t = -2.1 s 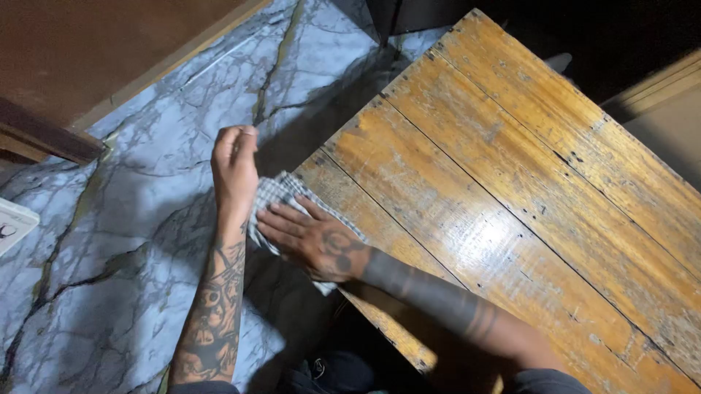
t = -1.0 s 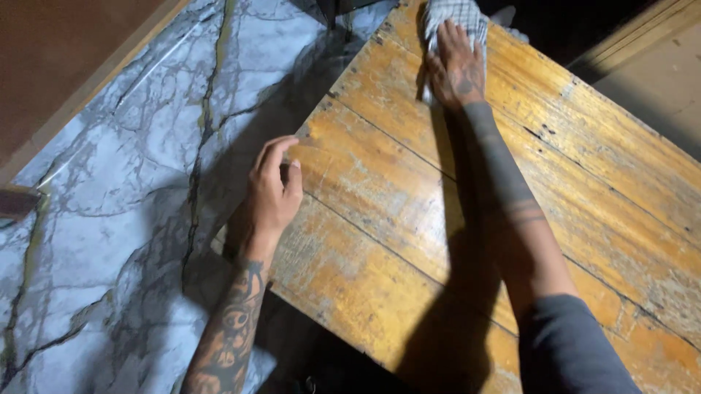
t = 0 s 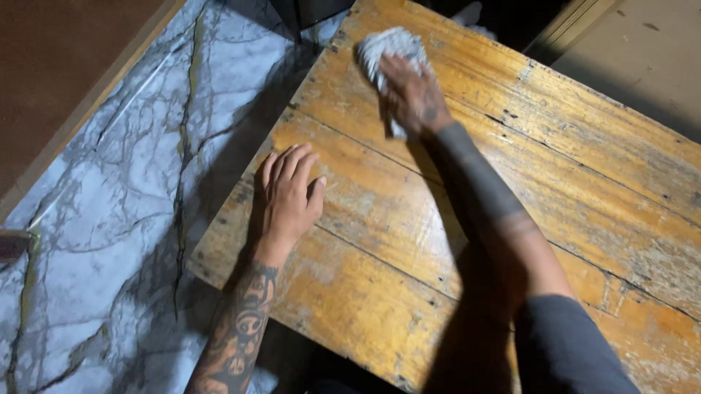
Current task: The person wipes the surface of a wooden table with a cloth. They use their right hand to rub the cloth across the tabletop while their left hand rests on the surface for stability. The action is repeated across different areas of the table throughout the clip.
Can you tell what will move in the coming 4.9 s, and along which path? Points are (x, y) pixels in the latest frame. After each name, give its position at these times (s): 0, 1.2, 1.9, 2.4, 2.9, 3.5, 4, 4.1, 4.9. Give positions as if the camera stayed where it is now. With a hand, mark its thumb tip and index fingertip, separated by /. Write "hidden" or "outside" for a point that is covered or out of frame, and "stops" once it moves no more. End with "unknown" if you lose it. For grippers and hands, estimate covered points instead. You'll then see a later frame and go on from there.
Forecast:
grey and white checkered cloth: (394, 63) (407, 234) (491, 62) (371, 309) (461, 153) (527, 88) (409, 325) (438, 315) (444, 331)
left hand: (322, 180)/(317, 155) (362, 191)/(377, 166) (367, 179)/(377, 156) (353, 180)/(370, 146) (406, 177)/(414, 151) (406, 178)/(413, 153) (410, 179)/(421, 161) (416, 182)/(428, 162) (449, 185)/(457, 159)
right hand: (388, 94)/(377, 60) (410, 277)/(395, 242) (469, 82)/(476, 53) (371, 363)/(348, 321) (441, 183)/(443, 149) (502, 102)/(514, 76) (407, 381)/(389, 337) (433, 358)/(423, 316) unknown

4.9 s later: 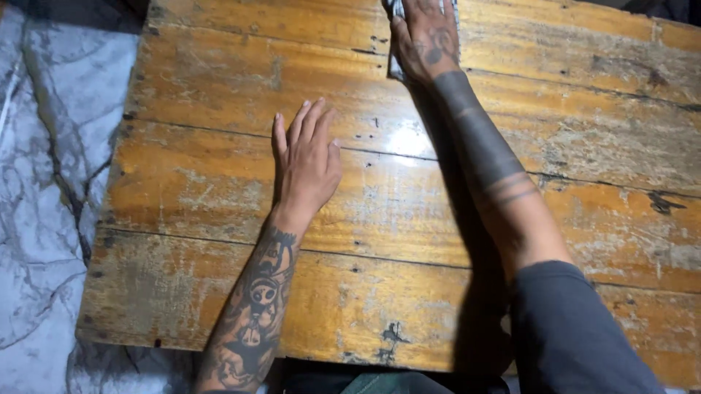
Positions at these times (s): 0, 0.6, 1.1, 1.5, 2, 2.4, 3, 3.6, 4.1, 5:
grey and white checkered cloth: (368, 300) (375, 311) (396, 41) outside (377, 284) (440, 166) outside (432, 292) (471, 90) (457, 218)
left hand: (336, 144)/(334, 112) (337, 148)/(340, 121) (361, 130)/(352, 86) (362, 133)/(362, 97) (364, 131)/(363, 97) (378, 130)/(382, 110) (400, 125)/(398, 95) (412, 127)/(407, 98) (418, 111)/(417, 86) (427, 119)/(430, 92)

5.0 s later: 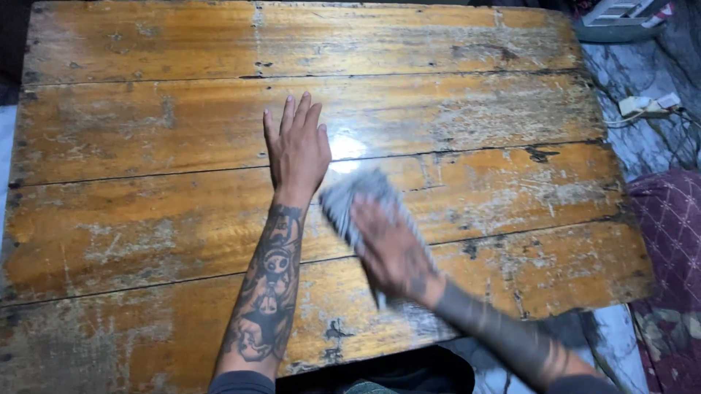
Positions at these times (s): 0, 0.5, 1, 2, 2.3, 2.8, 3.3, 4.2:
grey and white checkered cloth: (365, 210) (402, 158) (394, 35) (443, 149) (402, 26) (445, 123) (472, 248) (477, 50)
left hand: (324, 129)/(320, 104) (333, 123)/(333, 103) (341, 117)/(340, 91) (386, 117)/(383, 108) (391, 118)/(386, 91) (395, 120)/(390, 96) (406, 132)/(410, 114) (421, 122)/(413, 93)
right hand: (357, 247)/(352, 207) (389, 185)/(385, 152) (381, 26)/(383, 19) (429, 178)/(431, 146) (387, 47)/(390, 18) (432, 154)/(440, 121) (469, 287)/(464, 249) (458, 69)/(469, 39)

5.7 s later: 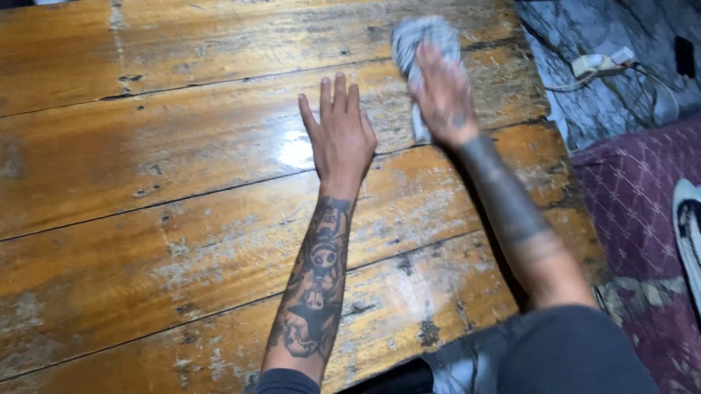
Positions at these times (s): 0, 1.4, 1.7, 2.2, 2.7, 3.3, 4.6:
grey and white checkered cloth: (426, 55) (444, 23) (463, 197) (484, 175) (399, 9) (481, 177) (486, 19)
left hand: (363, 112)/(355, 83) (380, 123)/(375, 96) (397, 136)/(403, 114) (411, 125)/(409, 94) (403, 123)/(397, 86) (411, 122)/(408, 92) (412, 126)/(409, 97)
right hand: (412, 83)/(420, 47) (432, 48)/(435, 15) (454, 236)/(451, 192) (474, 210)/(470, 173) (386, 10)/outside (470, 212)/(471, 172) (480, 43)/(480, 12)

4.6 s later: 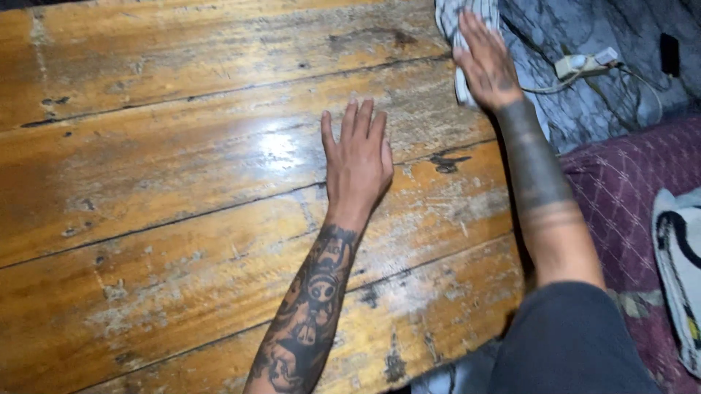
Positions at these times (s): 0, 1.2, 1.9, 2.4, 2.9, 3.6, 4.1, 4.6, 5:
grey and white checkered cloth: (466, 24) (470, 27) (484, 177) (473, 210) (450, 0) (490, 243) (427, 142) (428, 171) (430, 194)
left hand: (385, 142)/(382, 112) (389, 145)/(385, 115) (393, 152)/(392, 127) (370, 170)/(367, 138) (354, 174)/(349, 137) (343, 182)/(336, 148) (339, 174)/(330, 142) (328, 160)/(324, 131) (324, 167)/(316, 140)
right hand: (459, 50)/(459, 16) (458, 45)/(463, 16) (470, 212)/(473, 176) (459, 241)/(459, 204) (430, 19)/outside (473, 273)/(478, 236) (417, 176)/(415, 141) unknown

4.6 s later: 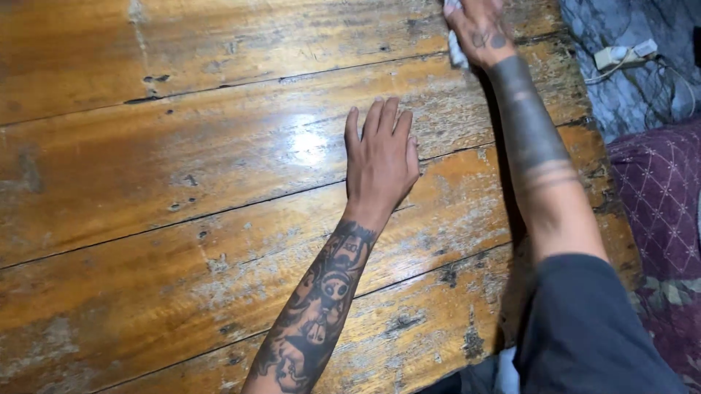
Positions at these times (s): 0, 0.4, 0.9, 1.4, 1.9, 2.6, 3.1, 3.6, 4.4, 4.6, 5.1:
grey and white checkered cloth: (507, 153) (508, 177) (487, 184) (438, 21) (503, 196) (448, 86) (392, 18) (458, 282) outside (342, 24) (405, 278)
left hand: (412, 141)/(408, 113) (405, 149)/(398, 122) (397, 150)/(393, 126) (387, 139)/(391, 120) (385, 145)/(389, 126) (312, 169)/(313, 145) (302, 159)/(300, 133) (291, 167)/(290, 144) (293, 164)/(289, 137) (294, 163)/(292, 138) (278, 166)/(268, 142)

